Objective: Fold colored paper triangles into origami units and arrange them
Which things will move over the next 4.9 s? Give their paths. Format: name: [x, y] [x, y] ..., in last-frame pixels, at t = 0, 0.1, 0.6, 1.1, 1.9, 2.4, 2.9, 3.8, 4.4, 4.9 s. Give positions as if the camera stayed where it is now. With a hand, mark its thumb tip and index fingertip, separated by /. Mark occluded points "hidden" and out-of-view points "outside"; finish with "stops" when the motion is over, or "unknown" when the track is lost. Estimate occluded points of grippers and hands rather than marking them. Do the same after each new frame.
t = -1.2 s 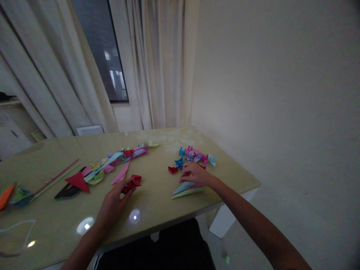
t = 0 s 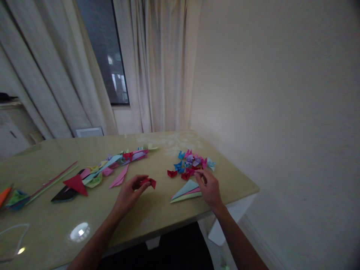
red origami unit: [150, 182] [164, 187] [201, 173] stops
pink paper triangle: [120, 178] [120, 178] [124, 173] [147, 180] [205, 169] [199, 165] [167, 160] [198, 173] [186, 188] [186, 190]
light green origami unit: [95, 181] [95, 181] [95, 181] [95, 181] [114, 180] [125, 179] stops
left hand: [150, 182]/[149, 178] [162, 185]/[163, 186] [126, 179]/[127, 175] [141, 177]/[141, 173] [97, 179]/[93, 180] [121, 176]/[122, 169] [118, 176]/[118, 169] [112, 176]/[117, 171] [115, 176]/[117, 170] [114, 176]/[117, 171]
right hand: [196, 174]/[194, 172] [175, 191]/[174, 180] [201, 175]/[199, 175] [181, 182]/[180, 181] [210, 166]/[207, 167] [205, 172]/[198, 164] [168, 165]/[163, 164] [200, 168]/[199, 169] [183, 182]/[183, 185] [183, 186]/[183, 188]

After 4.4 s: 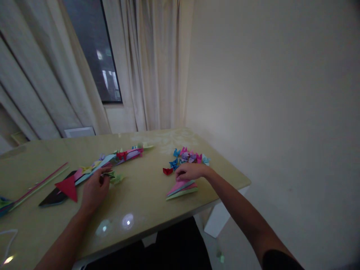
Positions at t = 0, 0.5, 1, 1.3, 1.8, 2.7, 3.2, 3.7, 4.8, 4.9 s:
pink paper triangle: [181, 185] [182, 186] [186, 182] [183, 185] [190, 186] stops
light green origami unit: [109, 174] [109, 174] [110, 175] [112, 172] [160, 185] hidden hidden [168, 175] stops
light green origami unit: [117, 179] [117, 179] [117, 179] [117, 179] [117, 179] [117, 179] [117, 179] [117, 179] [137, 180] [149, 179]
bunch of colorful origami units: [186, 155] [186, 155] [186, 155] [186, 155] [186, 155] [187, 156] [183, 151] [178, 151] stops
left hand: [108, 176]/[110, 170] [108, 176]/[111, 171] [109, 176]/[112, 171] [115, 175]/[115, 170] [153, 185]/[155, 181] [179, 173]/[176, 160] [183, 168]/[181, 157] [186, 196]/[189, 184] [141, 180]/[141, 178] [153, 180]/[153, 170]
right hand: [178, 179]/[178, 182] [178, 183]/[178, 185] [185, 187]/[180, 184] [185, 187]/[180, 186] [166, 184]/[163, 184] [198, 161]/[202, 151] [184, 155]/[186, 145] [180, 153]/[182, 144] [192, 160]/[189, 160] [183, 168]/[181, 165]

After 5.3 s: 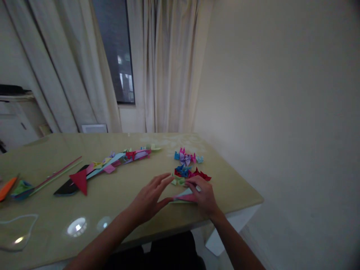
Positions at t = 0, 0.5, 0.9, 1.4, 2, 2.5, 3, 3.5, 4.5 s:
light green origami unit: [182, 182] [208, 174] stops
bunch of mixed folded papers: [125, 157] [124, 158] [129, 156] [139, 157] stops
pink origami unit: [110, 169] [110, 169] [138, 169] [143, 168] [147, 164] [158, 167] [177, 176] [208, 167] hidden
red origami unit: [130, 155] [130, 155] [132, 155] [144, 160] [151, 160] [152, 159] [152, 159] [152, 159] [169, 163]
red paper triangle: [80, 180] [80, 179] [110, 185] [128, 189] [132, 193] [121, 187] stops
yellow origami unit: [98, 165] [114, 166] [125, 167] [134, 177] hidden hidden [136, 176] stops
left hand: [169, 196]/[173, 177] [113, 169]/[108, 163] [122, 159]/[114, 153] [132, 164]/[131, 159] [145, 166]/[144, 168] [158, 168]/[158, 164] [177, 173]/[176, 174] [161, 168]/[164, 165] [170, 166]/[171, 164]
right hand: [188, 182]/[186, 183] [212, 176]/[210, 175] [212, 176]/[210, 176] [212, 176]/[209, 177] [212, 176]/[210, 177] [210, 177]/[209, 177] [193, 184]/[190, 175] [209, 167]/[206, 166] [200, 169]/[200, 163]

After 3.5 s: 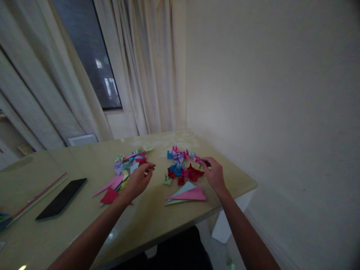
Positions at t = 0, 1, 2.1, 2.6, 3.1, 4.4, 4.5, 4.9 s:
pink origami unit: [200, 161] hidden [206, 167] stops
red origami unit: [142, 162] [159, 164] [168, 180] [202, 155] [197, 159] stops
light blue paper triangle: [134, 168] [134, 168] [134, 168] [136, 171] [140, 171] [187, 188] [187, 191] [188, 193]
left hand: [152, 170]/[156, 166] [160, 167]/[162, 164] [169, 170]/[169, 169] [132, 174]/[133, 175] [137, 171]/[139, 169] [182, 199]/[181, 186] [183, 203]/[183, 187] [182, 200]/[182, 194]
right hand: [201, 161]/[198, 161] [192, 164]/[192, 159] [168, 177]/[170, 178] [203, 154]/[204, 156] [207, 152]/[205, 153] [195, 185]/[194, 181] [196, 186]/[194, 182] [201, 191]/[196, 188]

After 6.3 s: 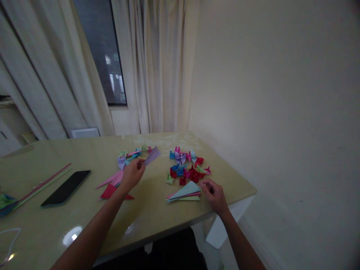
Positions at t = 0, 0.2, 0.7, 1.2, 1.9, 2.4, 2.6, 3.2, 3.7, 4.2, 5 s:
purple paper triangle: [152, 156] [179, 174] [193, 189] [189, 183] [185, 189] [185, 189] [185, 189] hidden hidden hidden hidden
red paper triangle: [110, 193] [110, 193] [110, 193] [110, 193] [127, 196] [127, 191] [133, 185] [191, 185] [186, 189] [190, 188] [190, 188]
pink paper triangle: [118, 178] [118, 178] [118, 178] [118, 178] [118, 178] [118, 178] [118, 178] [118, 178] [118, 178] [115, 171] [185, 178]
light blue paper triangle: [122, 183] [122, 183] [122, 183] [122, 183] [122, 183] [122, 183] [122, 183] [122, 183] [122, 183] [118, 169] [188, 183]
left hand: [144, 164]/[145, 162] [163, 178]/[167, 175] [178, 199]/[185, 191] [176, 188]/[176, 190] [124, 193]/[131, 185] [123, 193]/[125, 191] [140, 179]/[137, 181] [181, 188]/[179, 177] [157, 183]/[156, 180] [114, 178]/[113, 178] [177, 187]/[183, 182]
right hand: [201, 183]/[200, 186] [200, 178]/[198, 170] [196, 176]/[197, 173] [195, 183]/[195, 179] [193, 182]/[194, 179] [195, 182]/[194, 181] [195, 181]/[195, 181] [195, 184]/[200, 193] [193, 182]/[195, 180] [197, 179]/[197, 182] [198, 175]/[192, 172]

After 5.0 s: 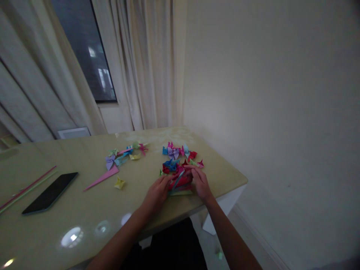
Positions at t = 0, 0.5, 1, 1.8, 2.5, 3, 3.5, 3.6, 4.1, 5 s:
pink paper triangle: [177, 174] [181, 186] [173, 176] [177, 183] [180, 181] [181, 184] [177, 182] [177, 182] [177, 182] hidden
light blue paper triangle: [178, 179] [180, 180] [179, 179] [189, 171] [186, 176] [185, 180] [180, 186] [180, 186] [180, 186] hidden
pink paper triangle: [107, 175] [107, 175] [107, 175] [107, 175] [107, 175] [107, 175] [107, 175] [111, 173] [110, 173] [186, 182]
yellow origami unit: [120, 184] [120, 184] [120, 184] [120, 184] [120, 184] [120, 184] [120, 184] [120, 184] [107, 180] [104, 181]
left hand: [170, 183]/[176, 178] [175, 196]/[175, 188] [169, 183]/[171, 181] [173, 189]/[169, 186] [171, 185]/[171, 182] [174, 188]/[173, 184] [135, 169]/[136, 173] [112, 174]/[113, 174] [104, 181]/[105, 181] [172, 183]/[180, 177]
right hand: [191, 170]/[185, 168] [188, 174]/[184, 172] [185, 173]/[186, 175] [197, 167]/[197, 167] [183, 173]/[180, 173] [187, 170]/[184, 174] [189, 169]/[186, 174] [189, 169]/[186, 174] [192, 168]/[188, 173] [191, 170]/[183, 173]

